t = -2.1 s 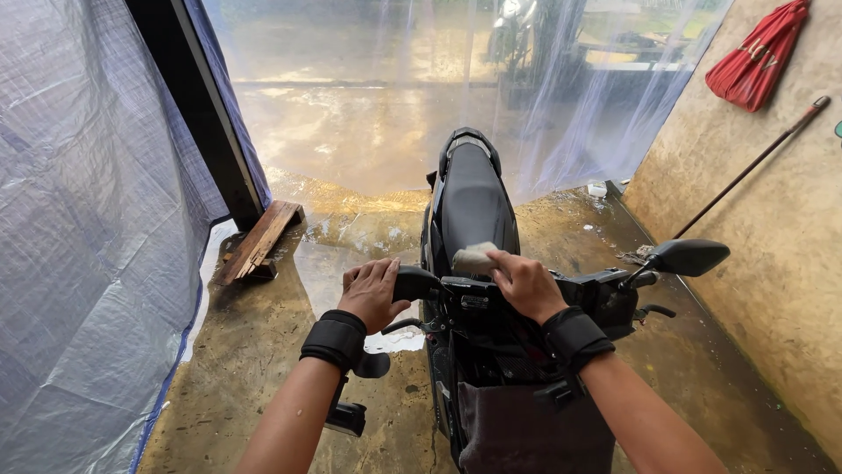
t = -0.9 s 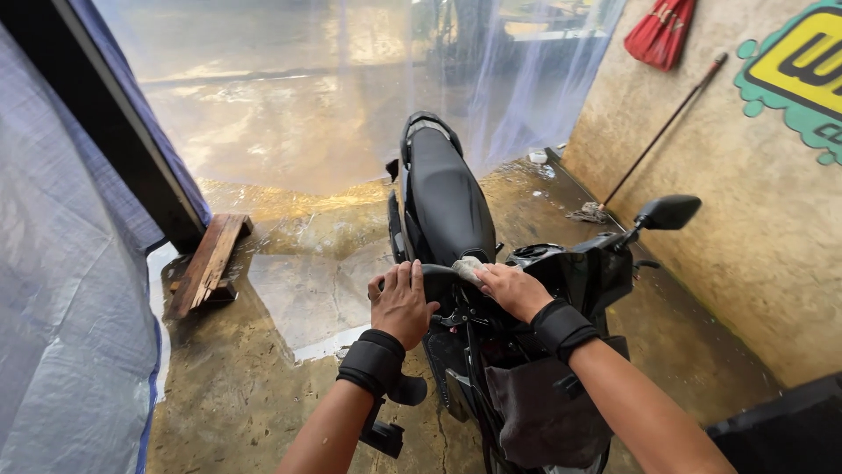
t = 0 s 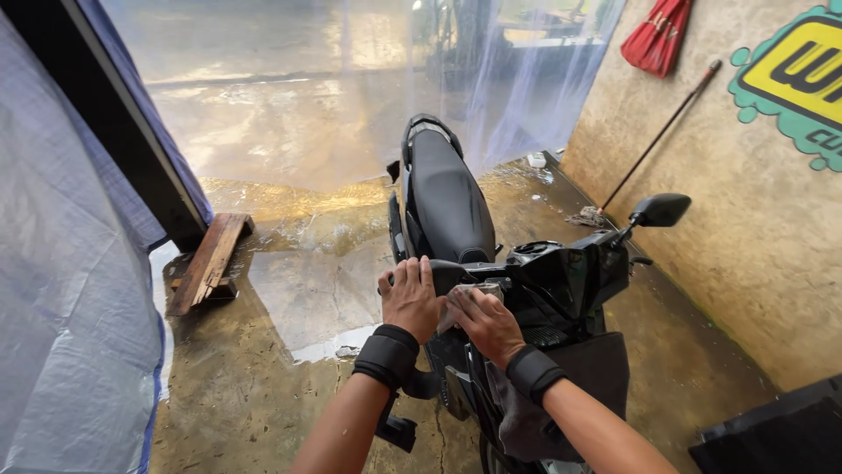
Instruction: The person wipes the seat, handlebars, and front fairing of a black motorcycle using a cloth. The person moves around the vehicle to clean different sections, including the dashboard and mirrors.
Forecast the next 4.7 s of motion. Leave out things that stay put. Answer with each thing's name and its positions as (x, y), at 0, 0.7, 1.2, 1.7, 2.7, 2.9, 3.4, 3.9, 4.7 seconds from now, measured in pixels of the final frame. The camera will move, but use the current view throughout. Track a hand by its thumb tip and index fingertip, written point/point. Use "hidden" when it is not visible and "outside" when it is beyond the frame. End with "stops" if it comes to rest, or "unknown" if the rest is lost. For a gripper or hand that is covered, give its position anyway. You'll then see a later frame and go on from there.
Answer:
small light grey cloth: (467, 302) (466, 299) (519, 339) (516, 301) (515, 304) (526, 302) (541, 267) (532, 286) (571, 325)
right hand: (464, 315)/(451, 299) (480, 313)/(466, 296) (532, 348)/(520, 336) (526, 321)/(521, 297) (537, 322)/(524, 303) (549, 318)/(534, 301) (526, 279)/(531, 253) (530, 302)/(518, 278) (584, 351)/(577, 328)

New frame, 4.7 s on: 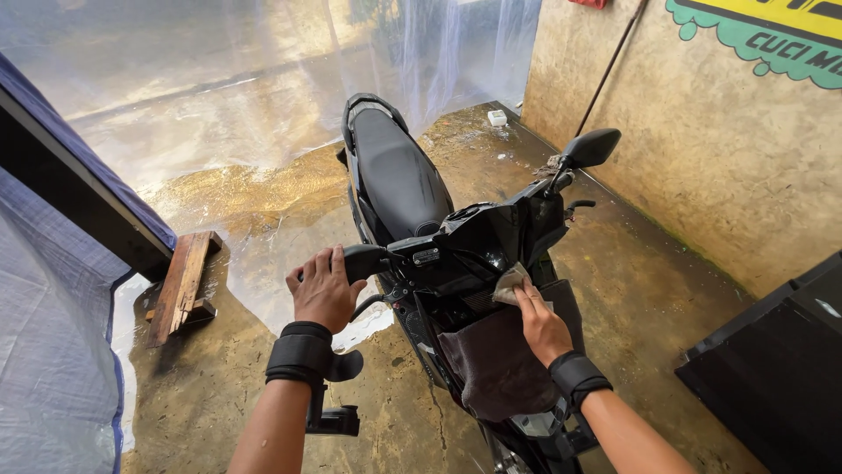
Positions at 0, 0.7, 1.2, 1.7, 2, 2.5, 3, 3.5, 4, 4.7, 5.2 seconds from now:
small light grey cloth: (513, 284) (473, 224) (473, 246) (493, 293) (541, 254) (530, 268) (519, 284) (463, 299) (398, 280) (358, 247) (361, 260)
black motorcycle handlebar with mirrors: (479, 240) (479, 239) (480, 237) (481, 237) (483, 240) (483, 240) (482, 242) (496, 248) (490, 240) (500, 232) (500, 232)
left hand: (363, 284)/(337, 247) (361, 286)/(336, 248) (358, 287)/(334, 250) (358, 286)/(333, 249) (360, 286)/(335, 250) (362, 289)/(337, 252) (357, 296)/(343, 249) (367, 294)/(362, 250) (360, 288)/(363, 251) (335, 270)/(354, 232) (339, 270)/(349, 267)
right hand: (529, 307)/(519, 286) (458, 244)/(469, 211) (479, 272)/(464, 248) (506, 320)/(495, 294) (542, 278)/(550, 252) (508, 287)/(532, 266) (491, 298)/(530, 284) (445, 312)/(472, 289) (391, 302)/(415, 274) (361, 254)/(369, 245) (353, 277)/(354, 258)

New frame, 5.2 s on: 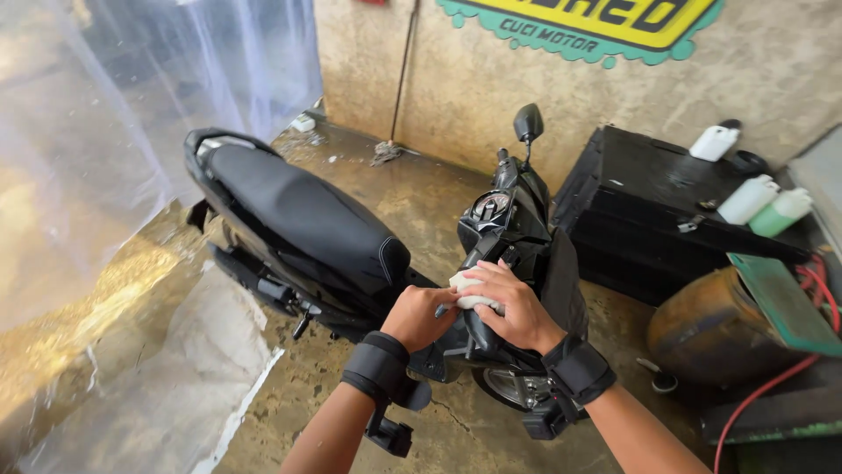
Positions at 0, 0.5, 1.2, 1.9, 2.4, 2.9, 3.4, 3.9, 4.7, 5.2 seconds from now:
small light grey cloth: (474, 288) (444, 331) (390, 316) (439, 290) (441, 278) (442, 285) (456, 301) (448, 297) (449, 328) (482, 299)
left hand: (454, 312)/(458, 303) (418, 350)/(426, 337) (388, 312)/(390, 298) (440, 264)/(445, 255) (442, 253)/(453, 244) (438, 270)/(448, 259) (450, 300)/(467, 291) (444, 301)/(454, 295) (425, 324)/(441, 307) (437, 311)/(455, 289)
right hand: (479, 308)/(463, 292) (439, 347)/(433, 328) (392, 327)/(399, 307) (468, 291)/(470, 292) (454, 294)/(467, 282) (458, 290)/(464, 284) (440, 286)/(464, 279) (434, 294)/(452, 282) (453, 346)/(473, 329) (501, 309)/(514, 304)

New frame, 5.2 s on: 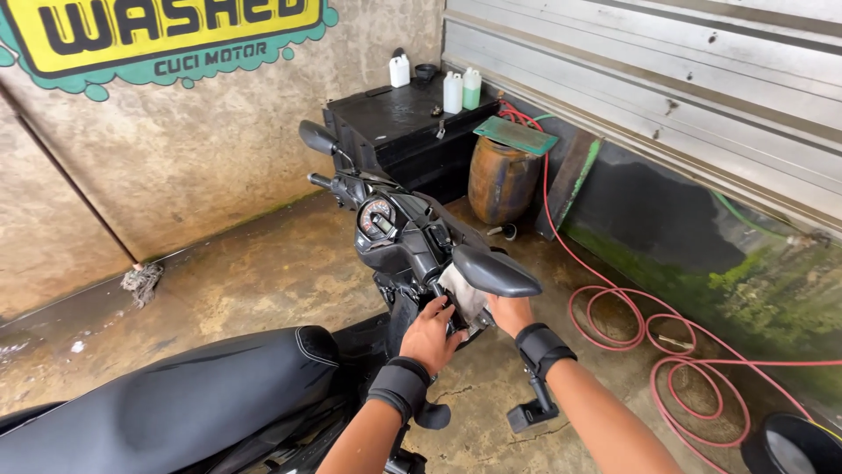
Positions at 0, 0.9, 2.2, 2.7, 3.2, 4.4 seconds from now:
small light grey cloth: (464, 294) (456, 296) (457, 288) (483, 304) (518, 335) (438, 221)
black motorcycle handlebar with mirrors: (393, 219) (390, 223) (389, 218) (393, 213) (392, 208) (414, 227)
left hand: (463, 334)/(451, 307) (458, 343)/(449, 312) (460, 340)/(449, 311) (467, 336)/(458, 300) (500, 284)/(486, 255) (381, 268)/(380, 240)
right hand: (486, 284)/(487, 273) (459, 291)/(452, 296) (458, 308)/(451, 288) (489, 317)/(473, 302) (520, 337)/(512, 318) (427, 235)/(424, 210)

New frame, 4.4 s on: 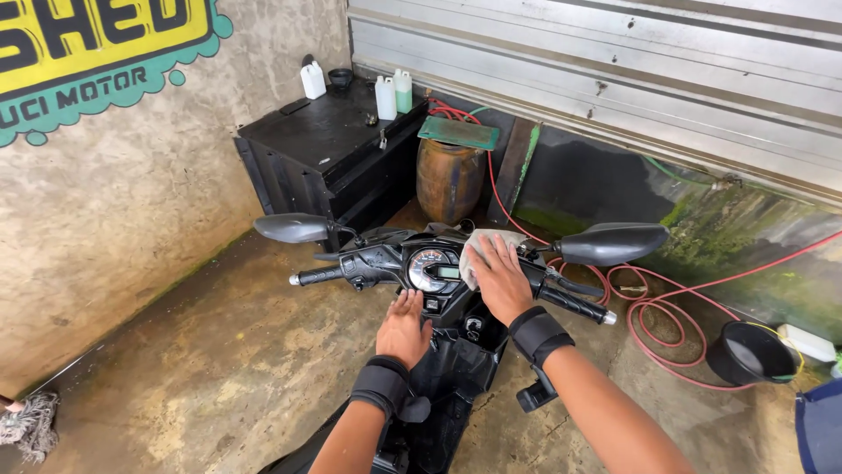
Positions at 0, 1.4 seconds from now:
small light grey cloth: (488, 254) (401, 266)
left hand: (428, 322)/(417, 290) (366, 329)/(357, 287)
right hand: (478, 273)/(468, 246) (404, 289)/(396, 259)

